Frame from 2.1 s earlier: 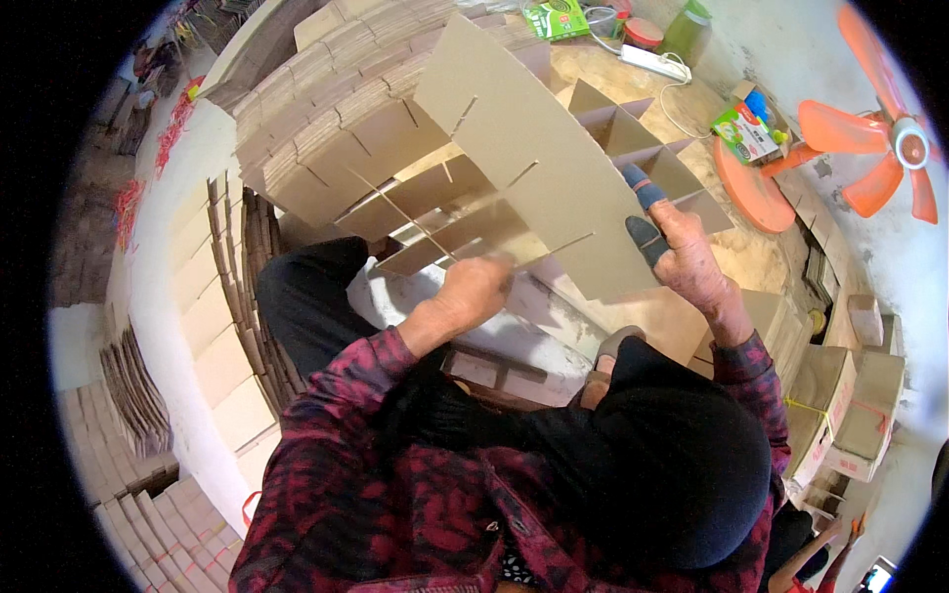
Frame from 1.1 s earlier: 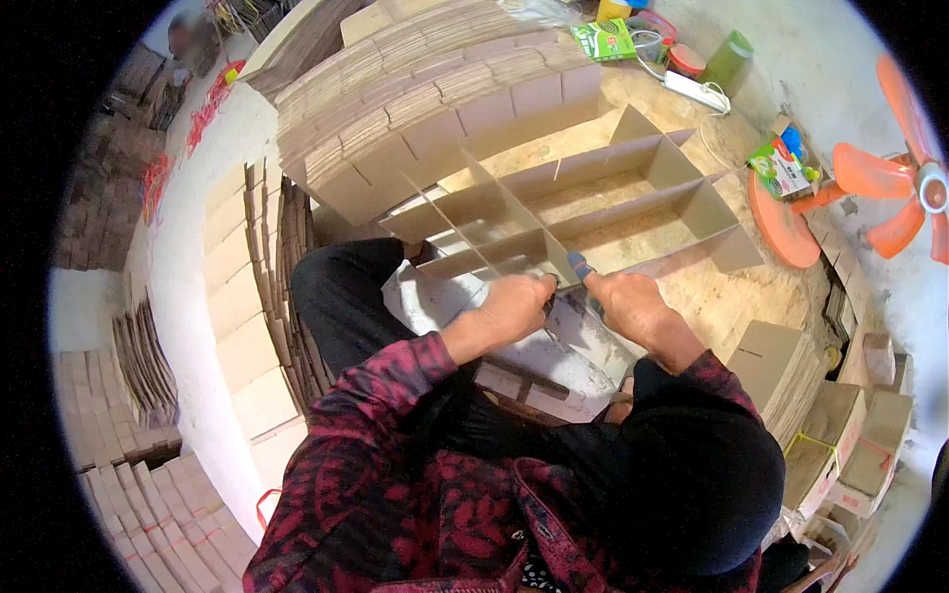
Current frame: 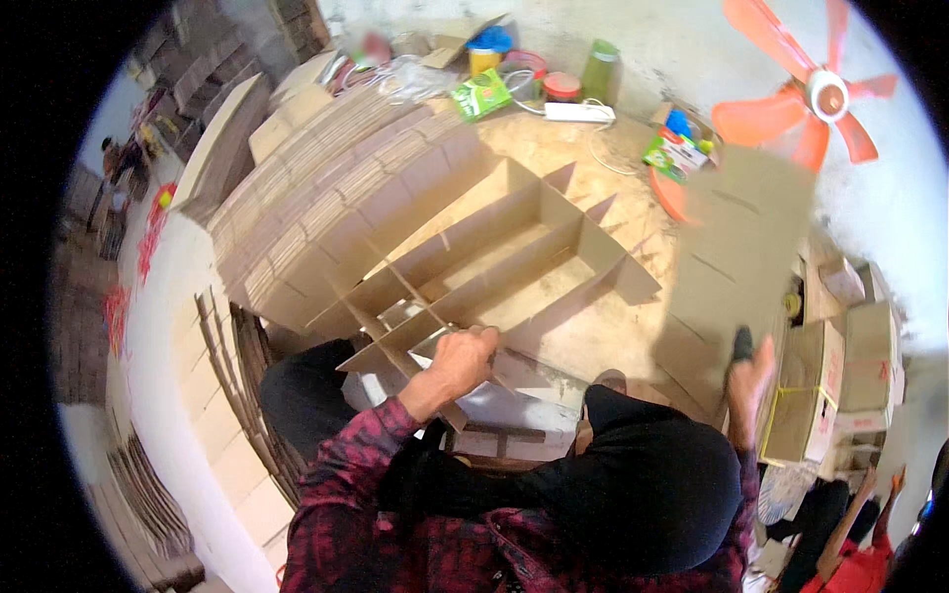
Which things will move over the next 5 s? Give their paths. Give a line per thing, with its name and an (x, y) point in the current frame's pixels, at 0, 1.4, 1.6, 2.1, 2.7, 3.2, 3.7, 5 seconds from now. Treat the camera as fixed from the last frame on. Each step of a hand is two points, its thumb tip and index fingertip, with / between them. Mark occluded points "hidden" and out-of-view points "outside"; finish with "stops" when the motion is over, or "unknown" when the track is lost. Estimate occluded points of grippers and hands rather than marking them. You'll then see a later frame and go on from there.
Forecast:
cardboard divider grid: (489, 267) (452, 303) (452, 303) (449, 300) (443, 293) (465, 292) (487, 277) (483, 275)
short slotted cardboard strip: (734, 274) (504, 242) (503, 246) (495, 251) (472, 271) (474, 279) stops
short slotted cardboard strip: hidden (562, 213) (562, 213) (562, 213) (562, 213) (573, 262) (659, 235) (501, 241)
left hand: (488, 352)/(490, 342) (495, 351)/(496, 343) (494, 353)/(496, 344) (495, 354)/(498, 343) (500, 358)/(503, 342) (477, 354)/(480, 347) (474, 339)/(482, 324) (548, 327)/(550, 314)
right hand: (746, 330)/(747, 333) (550, 250)/(526, 221) (551, 256)/(534, 235) (546, 262)/(529, 241) (529, 301)/(516, 289) (617, 249)/(626, 224) (693, 225)/(696, 205) (559, 270)/(552, 263)

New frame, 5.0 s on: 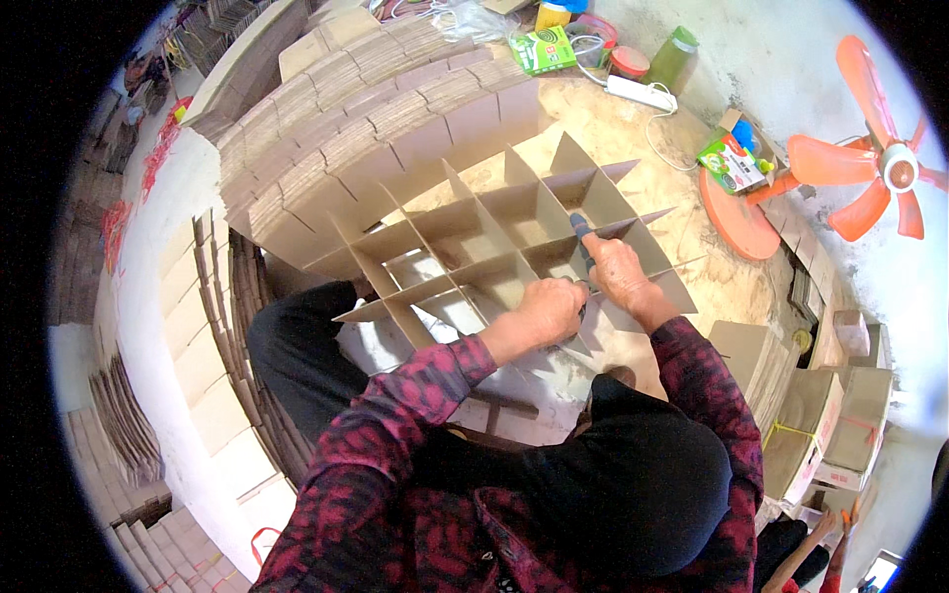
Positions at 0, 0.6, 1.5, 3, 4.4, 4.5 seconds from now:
cardboard divider grid: (512, 245) (515, 283) (258, 129) hidden hidden hidden
short slotted cardboard strip: hidden hidden hidden (585, 100) (612, 135) (611, 135)
long slotted cardboard strip: hidden hidden hidden (466, 114) (518, 216) (514, 216)
left hand: (572, 313)/(576, 299) (421, 364)/(450, 324) (154, 256)/(140, 218) (441, 114)/(442, 99) (565, 205)/(570, 197) (563, 205)/(569, 197)
right hand: (595, 255)/(589, 246) (525, 251)/(523, 231) (708, 425)/(729, 411) (614, 174)/(625, 132) (644, 232)/(652, 178) (644, 234)/(651, 180)

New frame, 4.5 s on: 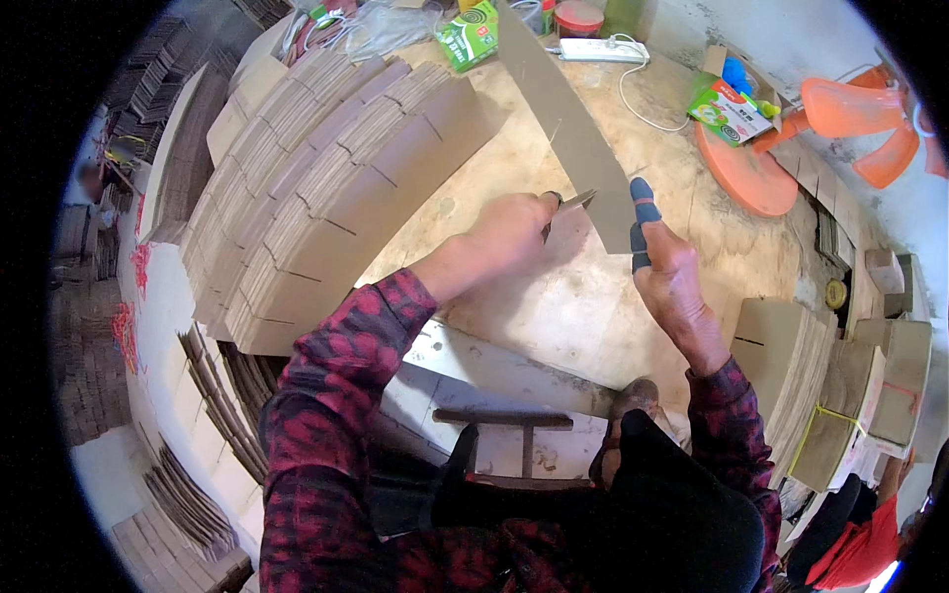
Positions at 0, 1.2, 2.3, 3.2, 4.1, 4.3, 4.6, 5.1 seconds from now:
short slotted cardboard strip: (574, 133) (565, 171) (626, 186) (576, 213) (623, 205) (612, 212) (590, 215) (693, 153)
long slotted cardboard strip: (482, 267) (565, 379) (565, 379) (565, 379) (565, 379) (565, 379) (565, 379) (621, 343)
long slotted cardboard strip: hidden (386, 153) (529, 255) (536, 314) (536, 314) (536, 314) (536, 314) (566, 240)
long slotted cardboard strip: hidden hidden hidden (393, 182) (486, 240) (489, 232) (485, 228) (531, 171)
left hand: (538, 232)/(544, 220) (367, 141)/(351, 125) (514, 236)/(520, 225) (372, 158)/(362, 137) (504, 200)/(510, 191) (531, 183)/(532, 177) (525, 185)/(528, 175) (456, 384)/(445, 348)
right hand: (643, 251)/(640, 185) (613, 209)/(604, 169) (667, 270)/(660, 204) (621, 278)/(600, 216) (667, 277)/(658, 197) (656, 287)/(644, 208) (625, 269)/(616, 245) (723, 149)/(716, 133)

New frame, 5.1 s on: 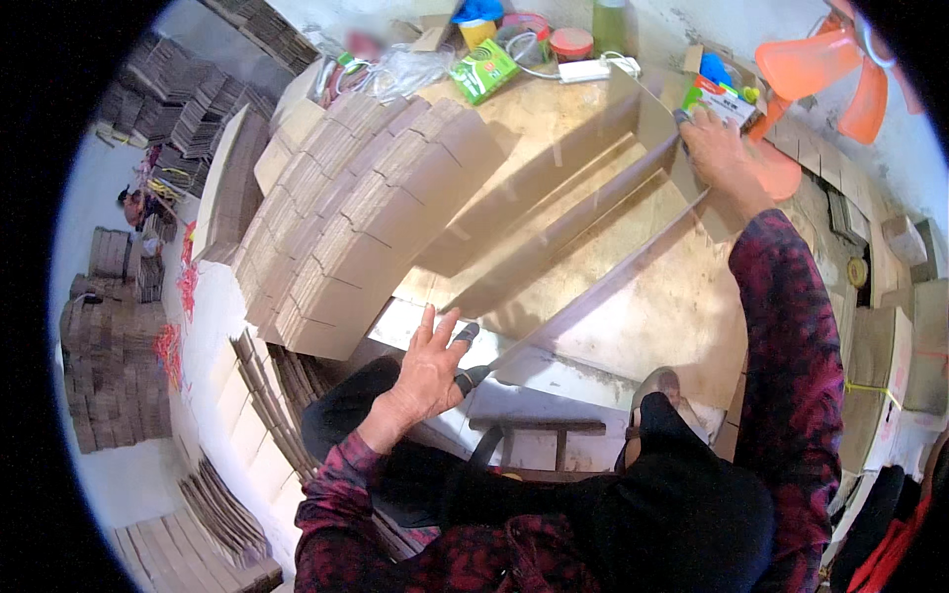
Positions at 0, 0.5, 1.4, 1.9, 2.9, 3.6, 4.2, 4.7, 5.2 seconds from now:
long slotted cardboard strip: (593, 294) (590, 313) (516, 361) (514, 372) (581, 305) (581, 305) (581, 305) (581, 305) (609, 291)
long slotted cardboard strip: (526, 181) (524, 193) (524, 193) (524, 193) (524, 193) (531, 181) (513, 199) (504, 196) (500, 202)
short slotted cardboard strip: hidden (769, 363) (538, 260) (493, 266) (476, 305) (467, 293) (452, 302) (458, 321) (474, 340)
left hand: (478, 370)/(468, 339) (508, 369)/(497, 343) (509, 338)/(510, 330) (522, 341)/(524, 333) (459, 336)/(461, 323) (428, 283)/(429, 273) (421, 286)/(421, 274) (419, 289)/(417, 267) (525, 382)/(530, 370)
right hand: (698, 140)/(690, 127) (773, 418)/(792, 389) (630, 284)/(627, 251) (591, 293)/(559, 226) (578, 341)/(553, 299) (577, 343)/(547, 284) (545, 343)/(535, 323) (544, 334)/(530, 318) (533, 339)/(508, 318)

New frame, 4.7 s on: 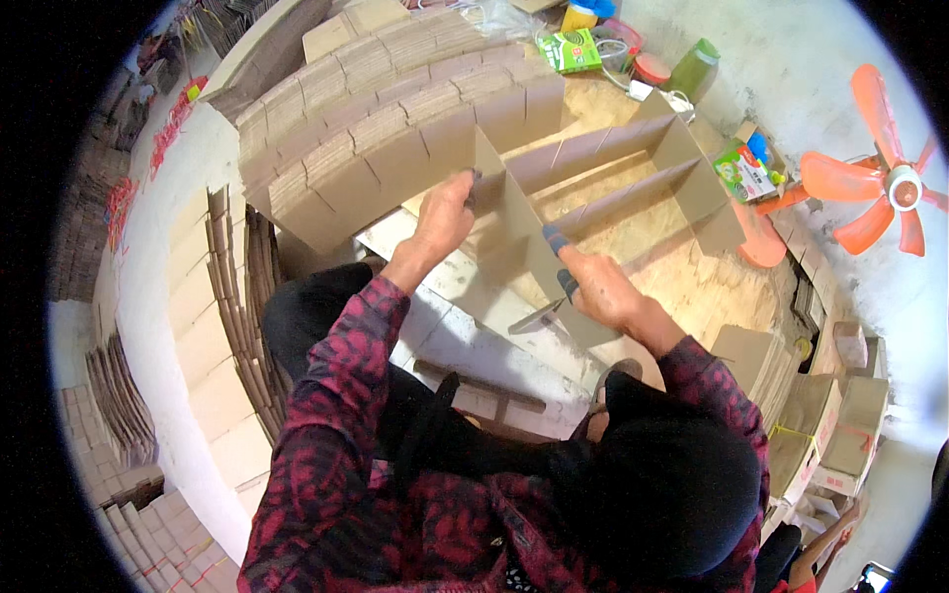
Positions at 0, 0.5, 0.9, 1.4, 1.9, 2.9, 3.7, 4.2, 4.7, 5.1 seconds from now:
long slotted cardboard strip: (652, 255) (642, 267) (654, 275) (651, 273) (634, 283) (590, 292) (548, 304) (547, 309) (549, 310) (619, 275)
long slotted cardboard strip: (564, 159) (515, 195) stops
short slotted cardboard strip: (522, 234) (534, 263) (587, 254) (598, 288) (547, 269) (448, 271) stops
short slotted cardboard strip: hidden hidden hidden (728, 377) (723, 392) (715, 255) (580, 222) (541, 211) (530, 227) (502, 229)
left hand: (463, 198)/(472, 178) (524, 325)/(532, 316) (503, 328)/(512, 322) (572, 311)/(579, 284) (518, 312)/(525, 307) (488, 317)/(493, 309) (505, 309)/(507, 304) (508, 315)/(511, 305) stops
right hand: (572, 282)/(565, 264) (562, 283)/(547, 256) (559, 290)/(555, 270) (709, 414)/(726, 400) (708, 443)/(724, 432) (754, 292)/(752, 294) (636, 234)/(632, 202) (609, 235)/(591, 202) (600, 254)/(574, 217) (555, 285)/(545, 272)

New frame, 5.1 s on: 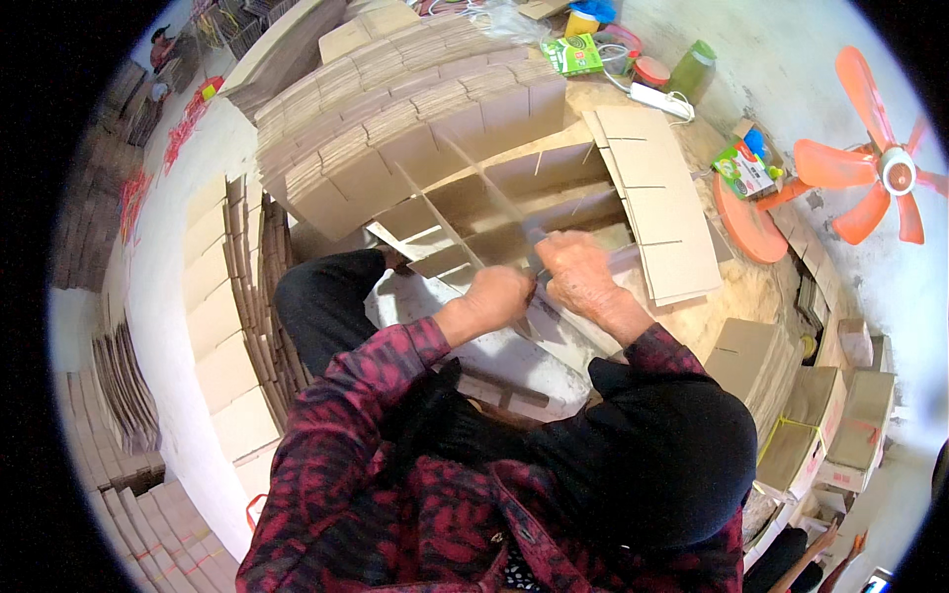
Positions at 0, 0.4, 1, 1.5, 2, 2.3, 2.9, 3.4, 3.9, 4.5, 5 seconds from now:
long slotted cardboard strip: (620, 259) (624, 270) (574, 283) (599, 275) (601, 279) (592, 280) (598, 277) (597, 278) (571, 285) stops
short slotted cardboard strip: (507, 211) (516, 218) (481, 228) stops
short slotted cardboard strip: (660, 200) (660, 200) (649, 215) (679, 215) (692, 199) (688, 180) (702, 191) (694, 184) (606, 194) (569, 191) (541, 206)
left hand: (517, 302)/(521, 291) (514, 312)/(520, 300) (480, 305)/(482, 299) (532, 294)/(542, 279) (531, 294)/(535, 286) (527, 293)/(529, 287) (524, 300)/(531, 292) (529, 294)/(530, 289) (533, 294)/(534, 288) stops
right hand: (557, 266)/(548, 254) (560, 267)/(551, 256) (686, 253)/(700, 235) (710, 244)/(706, 242) (731, 222)/(739, 225) (733, 221)/(737, 215) (750, 224)/(750, 216) (740, 225)/(740, 210) (663, 239)/(654, 197) (644, 229)/(630, 198) (596, 261)/(593, 249)

